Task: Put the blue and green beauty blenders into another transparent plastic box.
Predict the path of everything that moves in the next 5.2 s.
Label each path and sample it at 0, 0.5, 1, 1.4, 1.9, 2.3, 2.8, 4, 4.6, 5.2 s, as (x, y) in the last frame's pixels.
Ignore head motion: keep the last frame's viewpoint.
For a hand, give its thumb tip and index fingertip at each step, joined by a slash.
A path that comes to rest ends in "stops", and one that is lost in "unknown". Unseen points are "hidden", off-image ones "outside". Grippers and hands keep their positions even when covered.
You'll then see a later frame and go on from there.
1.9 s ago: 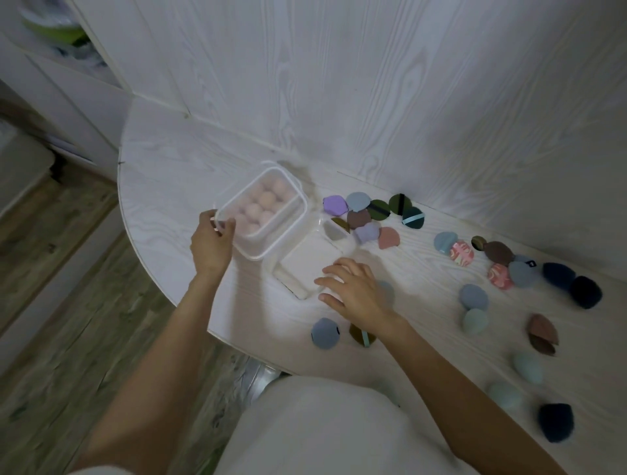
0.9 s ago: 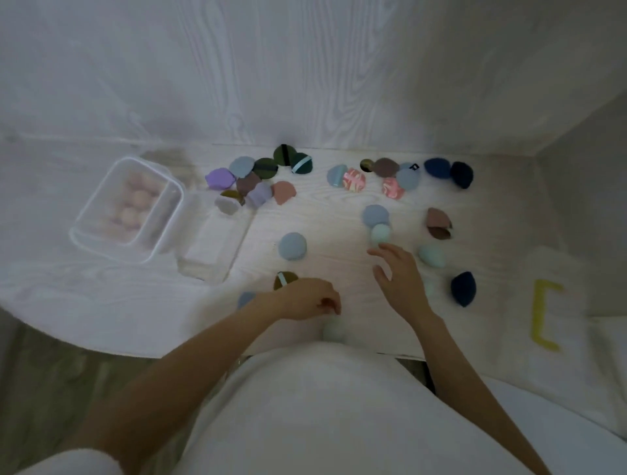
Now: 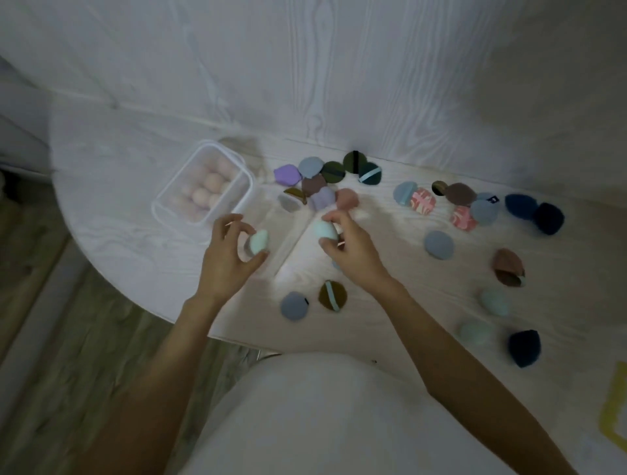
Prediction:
clear plastic box with white-rimmed lid: (274, 231) (274, 231) (274, 231) (264, 226) (264, 225) (264, 225) (263, 225) (261, 227) stops
mint green beauty blender: (258, 241) (262, 259) (262, 277) (261, 271) (259, 263) (258, 264) (260, 267) (260, 262) hidden hidden
mint green beauty blender: (325, 230) (282, 223) (285, 234) (262, 248) (259, 251) (257, 248) (258, 246) (255, 242) (232, 239) (248, 240)
left hand: (268, 252)/(252, 235) (253, 265)/(261, 249) (270, 291)/(267, 264) (250, 288)/(252, 268) (263, 273)/(246, 267) (268, 279)/(246, 254) (261, 270)/(256, 258) (269, 270)/(262, 249) (256, 274)/(254, 259) (253, 274)/(257, 259)
right hand: (322, 238)/(324, 218) (282, 230)/(285, 209) (286, 238)/(288, 220) (260, 246)/(266, 228) (265, 238)/(268, 239) (262, 242)/(261, 231) (259, 242)/(264, 234) (269, 244)/(261, 222) (240, 238)/(243, 224) (267, 242)/(251, 229)

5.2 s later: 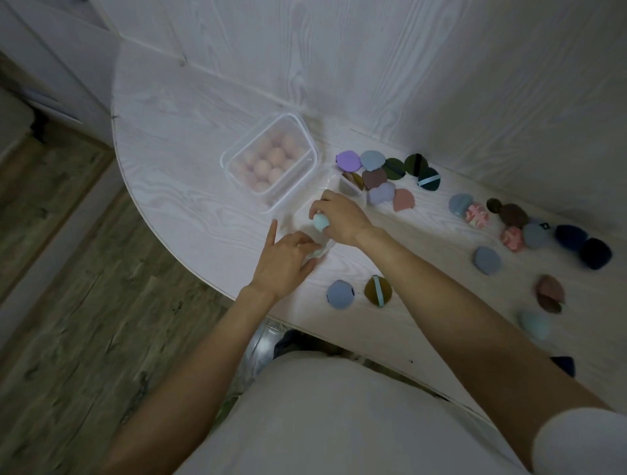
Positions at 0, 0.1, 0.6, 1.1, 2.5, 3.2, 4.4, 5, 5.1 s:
mint green beauty blender: hidden hidden (317, 249) (318, 251) (334, 246) (334, 246) hidden hidden hidden
mint green beauty blender: (320, 221) (323, 223) (324, 236) (323, 235) (298, 229) stops
mint green beauty blender: (535, 324) (535, 324) (535, 324) (535, 324) (535, 324) (467, 272) (318, 243) hidden hidden
mint green beauty blender: hidden hidden hidden hidden (516, 351) (496, 308) (345, 230) stops
left hand: (312, 256)/(316, 243) (312, 255)/(313, 243) (315, 257)/(309, 242) (320, 259)/(315, 240) (503, 313)/(520, 298) (474, 281)/(476, 262) (316, 249)/(321, 234) (324, 245)/(325, 234) (320, 243)/(322, 236)
right hand: (326, 227)/(311, 212) (330, 225)/(314, 221) (323, 224)/(322, 224) (323, 230)/(316, 223) (531, 349)/(539, 339) (490, 312)/(500, 300) (344, 234)/(348, 219) (346, 235)/(352, 224) (346, 235)/(353, 224)

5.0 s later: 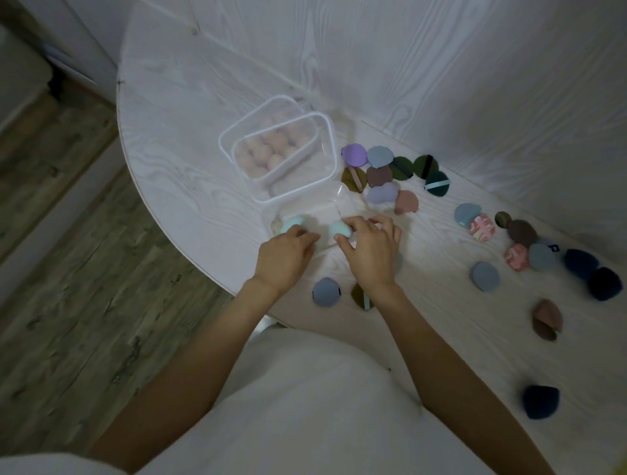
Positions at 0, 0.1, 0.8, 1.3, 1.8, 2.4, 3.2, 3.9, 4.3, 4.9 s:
clear plastic box with white-rimmed lid: (308, 214) (308, 214) (308, 214) (308, 214) (311, 213) (311, 219) (324, 209) (367, 223) (401, 245) (410, 244)
mint green beauty blender: (293, 224) (293, 224) (293, 224) (293, 224) (294, 235) (344, 244) (407, 269) stops
mint green beauty blender: (340, 230) (341, 230) (342, 227) (327, 240) (405, 275) stops
navy blue beauty blender: (541, 401) (541, 401) (541, 401) (541, 401) (541, 401) (541, 401) (541, 401) (541, 401) (542, 388) (418, 255)
left hand: (314, 240)/(317, 230) (311, 238)/(314, 230) (312, 242)/(307, 240) (308, 273)/(306, 247) (307, 272)/(318, 247) (295, 275)/(312, 251) (316, 262)/(344, 239) (356, 278)/(385, 258) (381, 289)/(417, 281) (395, 298)/(425, 288)
right hand: (339, 233)/(347, 222) (338, 233)/(347, 222) (338, 231)/(346, 217) (315, 234)/(329, 235) (290, 229)/(275, 230) (336, 238)/(348, 238) (379, 256)/(377, 240) (438, 295)/(435, 280) (524, 395)/(537, 380) (445, 273)/(447, 244)

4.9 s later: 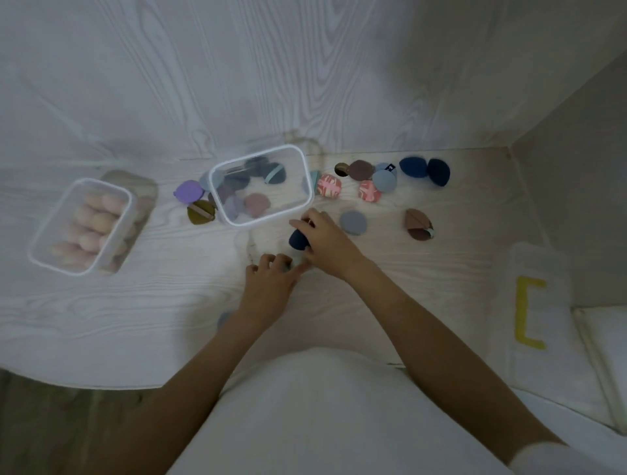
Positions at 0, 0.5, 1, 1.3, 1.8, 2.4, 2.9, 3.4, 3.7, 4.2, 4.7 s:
clear plastic box with white-rimmed lid: (282, 235) (274, 241) (286, 242) (297, 240) (296, 239) (298, 243) (294, 242) (274, 235) (285, 229) stops
navy blue beauty blender: (439, 171) (439, 171) (437, 168) (432, 172) (296, 223) (300, 250) (298, 252) (284, 236) stops
dark blue beauty blender: (413, 166) (413, 166) (413, 166) (413, 166) (413, 166) (413, 166) (413, 166) (413, 166) (410, 166) (312, 206) (269, 229)
left hand: (289, 289)/(305, 265) (297, 275)/(290, 237) (306, 273)/(304, 237) (315, 272)/(313, 239) (314, 275)/(309, 243) (305, 283)/(290, 252) (299, 281)/(292, 245) (280, 271)/(272, 232) (290, 262)/(284, 226) (289, 262)/(284, 228) (270, 276)/(261, 255)
right hand: (308, 244)/(296, 219) (308, 247)/(302, 234) (429, 192)/(433, 170) (434, 182)/(440, 173) (301, 232)/(301, 211) (304, 254)/(302, 245) (317, 253)/(312, 249) (335, 206)/(326, 200) (404, 176)/(408, 168) (313, 214)/(312, 191) (266, 230)/(270, 215)

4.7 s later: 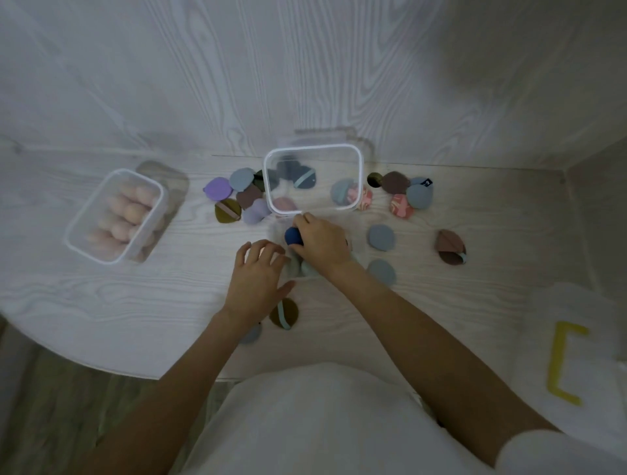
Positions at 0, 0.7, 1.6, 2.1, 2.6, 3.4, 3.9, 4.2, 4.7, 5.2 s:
clear plastic box with white-rimmed lid: (313, 240) (313, 241) (262, 241) (212, 259) (200, 261) (200, 277) (202, 275) (198, 281) (208, 273) (227, 265)
dark blue beauty blender: (294, 236) (294, 247) (184, 279) stops
lavender beauty blender: (256, 212) (256, 212) (256, 212) (256, 212) (242, 211) (210, 266) (206, 269) (200, 266) stops
left hand: (290, 285)/(283, 262) (303, 283)/(290, 236) (270, 278)/(255, 241) (223, 294)/(203, 266) (216, 297)/(200, 269) (218, 315)/(208, 279) (225, 316)/(206, 271) (130, 262)/(129, 258) (113, 255)/(138, 261) (191, 301)/(163, 266)
right hand: (292, 238)/(297, 223) (303, 251)/(295, 236) (304, 249)/(293, 223) (272, 209)/(262, 188) (239, 224)/(243, 200) (219, 263)/(218, 255) (214, 267)/(213, 261) (240, 210)/(237, 195) (221, 227)/(209, 231) (232, 305)/(221, 267)

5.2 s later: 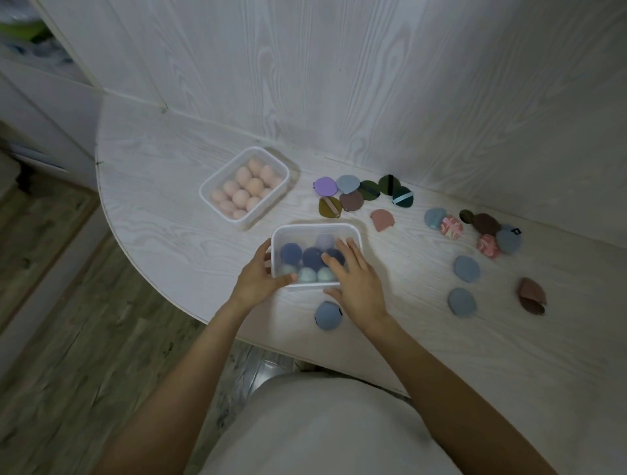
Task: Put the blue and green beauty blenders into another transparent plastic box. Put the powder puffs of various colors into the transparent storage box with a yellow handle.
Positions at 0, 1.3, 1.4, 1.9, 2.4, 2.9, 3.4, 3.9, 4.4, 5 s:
clear plastic box with white-rimmed lid: (316, 256) (241, 228) stops
clear storage box with yellow handle: outside outside outside outside (607, 415) (561, 401) (545, 375) (550, 379) (563, 386) (550, 379)
left hand: (298, 274)/(276, 237) (215, 244)/(192, 223) (229, 240)/(221, 218) (461, 303)/(466, 296) (575, 371)/(556, 355) (577, 386)/(543, 356) (560, 397)/(590, 362) (528, 403)/(571, 372) (583, 359)/(624, 345) (510, 385)/(497, 333)
right hand: (325, 291)/(325, 253) (272, 244)/(273, 213) (286, 241)/(286, 218) (520, 363)/(524, 350) outside/(617, 418) (594, 424)/(599, 421) (607, 406)/(600, 409) (612, 398)/(621, 405) outside (619, 435)/outside

